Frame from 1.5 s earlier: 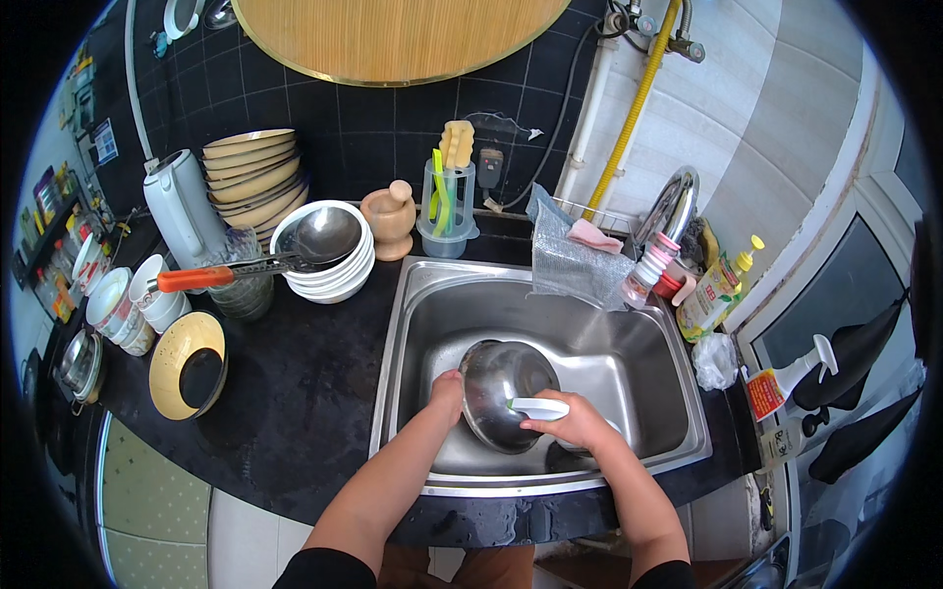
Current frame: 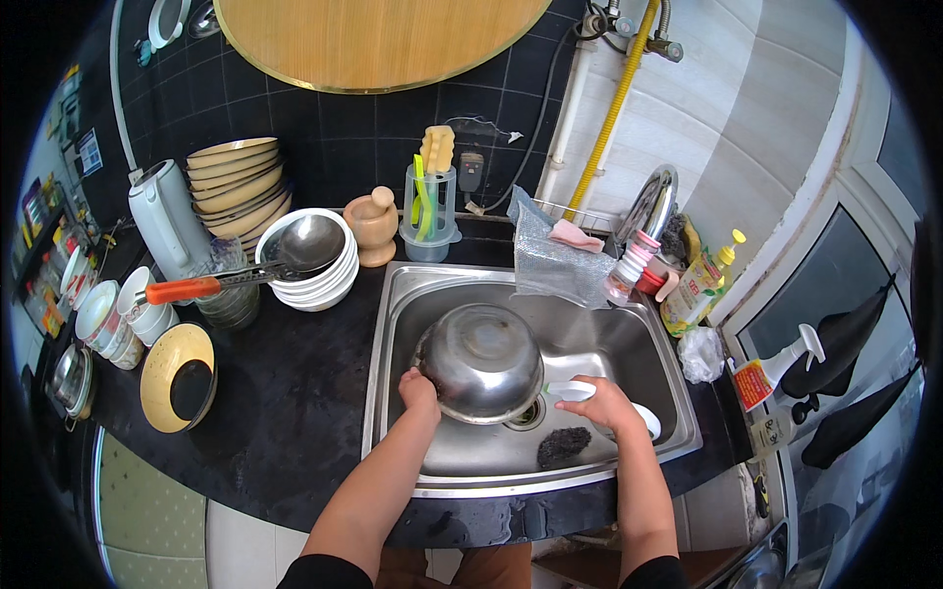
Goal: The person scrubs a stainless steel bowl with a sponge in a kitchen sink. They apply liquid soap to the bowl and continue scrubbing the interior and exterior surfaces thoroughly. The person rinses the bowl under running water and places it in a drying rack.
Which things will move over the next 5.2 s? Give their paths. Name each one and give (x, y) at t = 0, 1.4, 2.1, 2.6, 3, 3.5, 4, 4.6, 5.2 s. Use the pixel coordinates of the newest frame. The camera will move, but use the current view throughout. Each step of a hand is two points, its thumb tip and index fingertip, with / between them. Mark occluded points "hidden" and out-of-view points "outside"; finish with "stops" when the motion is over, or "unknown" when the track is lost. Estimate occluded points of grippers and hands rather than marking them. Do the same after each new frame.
stainless steel bowl: (479, 364) (482, 369) (474, 366) (475, 370) (476, 373) (483, 368) (501, 380) (516, 385) (498, 410)
white spray bottle with green trigger: (607, 408) (609, 399) (600, 395) (704, 365) (742, 365) (732, 364) stops
steel wool scrubber: (563, 446) (563, 446) (563, 446) (563, 446) (563, 446) (563, 446) (561, 445) (592, 370) (473, 364)
left hand: (412, 366)/(420, 367) (412, 358)/(425, 358) (404, 358)/(419, 357) (407, 355)/(422, 354) (407, 357)/(424, 355) (413, 353)/(426, 351) (433, 364)/(449, 369) (447, 366)/(462, 369) (447, 372)/(460, 378)
right hand: (559, 407)/(571, 385) (563, 368)/(582, 360) (577, 359)/(589, 352) (718, 317)/(723, 310) (749, 325)/(754, 321) (744, 362)/(770, 355) (572, 448)/(556, 427) (598, 370)/(606, 364) (469, 371)/(468, 360)

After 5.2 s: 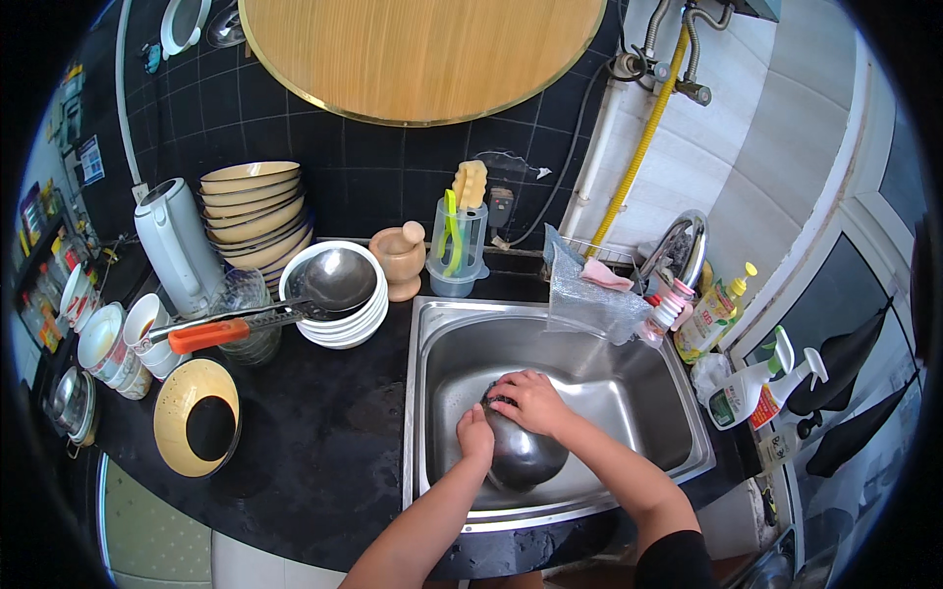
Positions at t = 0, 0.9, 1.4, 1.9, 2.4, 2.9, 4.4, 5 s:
stainless steel bowl: (523, 439) (529, 431) (536, 423) (536, 431) stops
left hand: (473, 404)/(484, 409) (468, 392)/(486, 404) (473, 387)/(490, 403) (478, 387)/(494, 407) (472, 389)/(491, 403) (483, 385)/(497, 408) (507, 392)/(508, 414) (508, 392)/(510, 411)
right hand: (499, 404)/(498, 393) (493, 386)/(495, 378) (489, 388)/(494, 385) (507, 376)/(510, 373) (496, 385)/(497, 380) (510, 378)/(515, 370) (525, 369)/(530, 363) (523, 369)/(528, 362)

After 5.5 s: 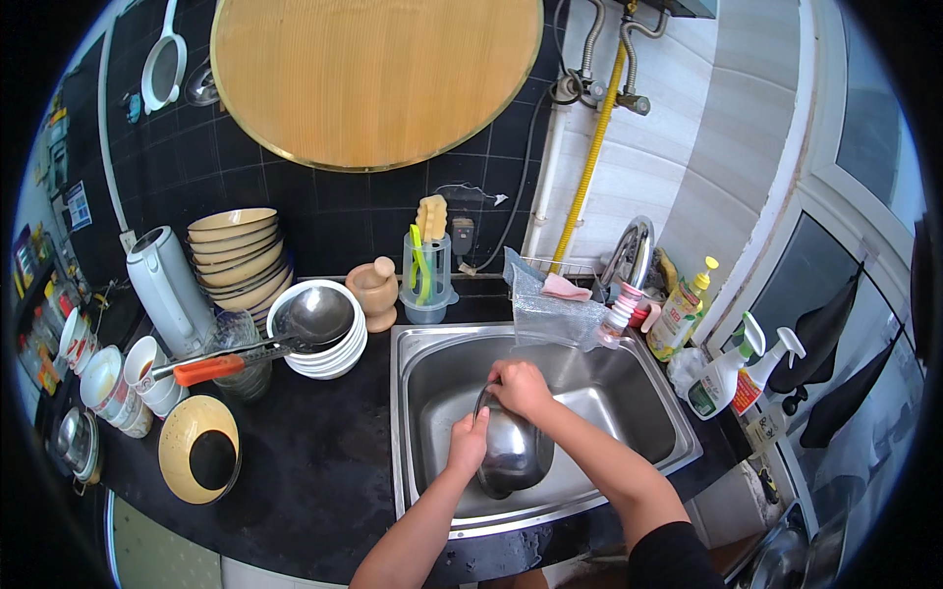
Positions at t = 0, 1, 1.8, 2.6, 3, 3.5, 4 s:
stainless steel bowl: (513, 442) (514, 439) (518, 437) (504, 460) stops
steel wool scrubber: hidden hidden (544, 390) (517, 402) (520, 402) (500, 408) (504, 407)
right hand: (491, 387)/(495, 382) (500, 381)/(503, 375) (536, 391)/(541, 385) (516, 408)/(522, 395) (519, 408)/(522, 395) (510, 407)/(510, 401) (505, 404)/(506, 400)

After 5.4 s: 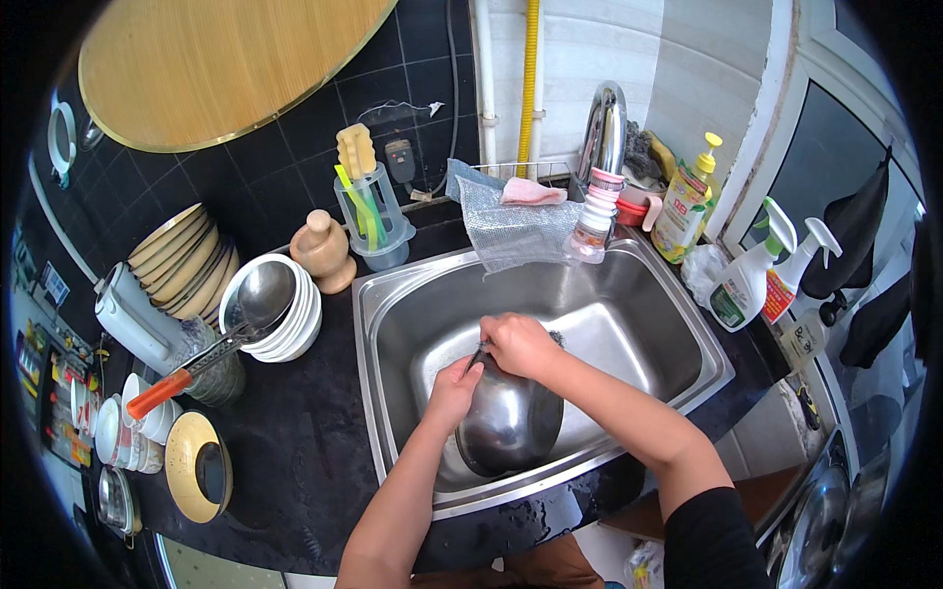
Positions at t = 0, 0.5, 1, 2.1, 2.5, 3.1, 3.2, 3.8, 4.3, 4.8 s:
stainless steel bowl: (510, 414) (512, 410) (511, 411) (513, 409) (512, 409) (512, 409) (513, 408) (510, 411) (512, 407) (521, 382)
steel wool scrubber: (501, 348) (509, 341) (505, 341) (516, 338) (513, 338) (502, 343) (517, 338) (494, 349) (522, 337) (584, 357)
right hand: (495, 341)/(496, 334) (503, 339)/(502, 331) (500, 341)/(500, 333) (506, 337)/(506, 330) (504, 340)/(504, 331) (498, 342)/(498, 334) (508, 335)/(508, 328) (495, 342)/(493, 336) (512, 335)/(509, 328) (550, 331)/(548, 324)

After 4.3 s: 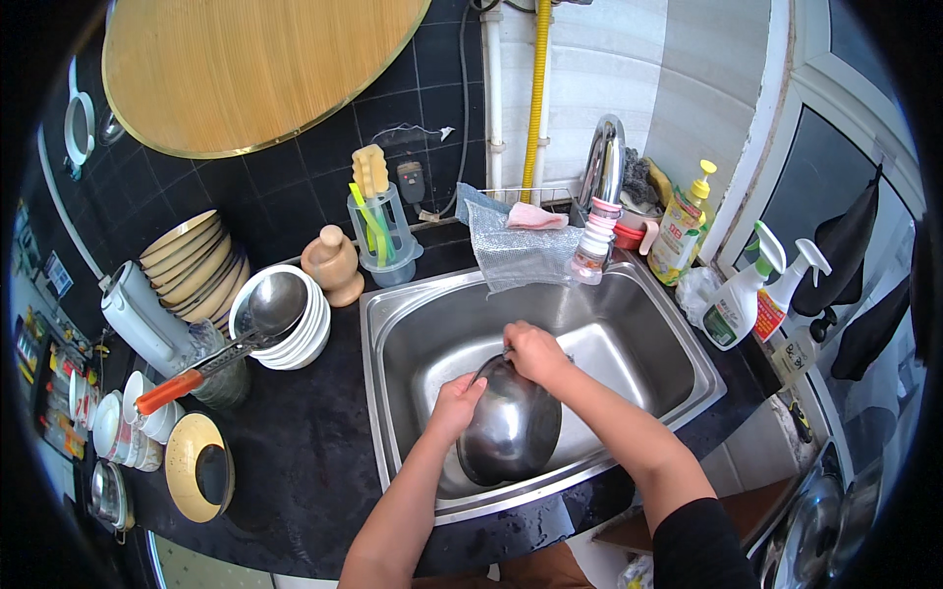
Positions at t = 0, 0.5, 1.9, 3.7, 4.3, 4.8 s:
stainless steel bowl: (508, 421) (517, 398) (515, 418) stops
steel wool scrubber: (519, 355) (578, 375) (525, 352) (518, 353) (512, 368) hidden
left hand: (484, 381)/(490, 377) (480, 376)/(483, 389) (484, 377)/(482, 398) stops
right hand: (509, 353)/(506, 346) (545, 350)/(543, 343) (513, 360)/(511, 351) (510, 360)/(511, 352) (502, 404)/(500, 400) (525, 383)/(525, 380)

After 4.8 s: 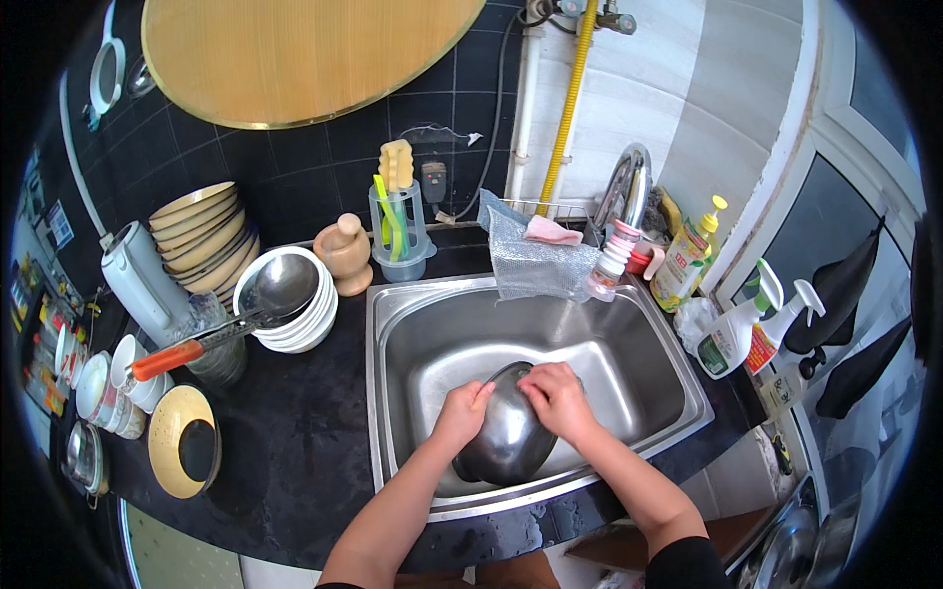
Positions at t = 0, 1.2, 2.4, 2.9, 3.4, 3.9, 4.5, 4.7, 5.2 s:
steel wool scrubber: hidden hidden (524, 410) (524, 410) (524, 410) (524, 410) (513, 395) (499, 423) (530, 391)
right hand: (523, 390)/(524, 387) (521, 393)/(524, 388) (522, 395)/(523, 393) (527, 399)/(529, 393) (523, 394)/(528, 389) (508, 419)/(505, 401) (518, 398)/(515, 383) (505, 425)/(501, 411) (516, 402)/(513, 389)

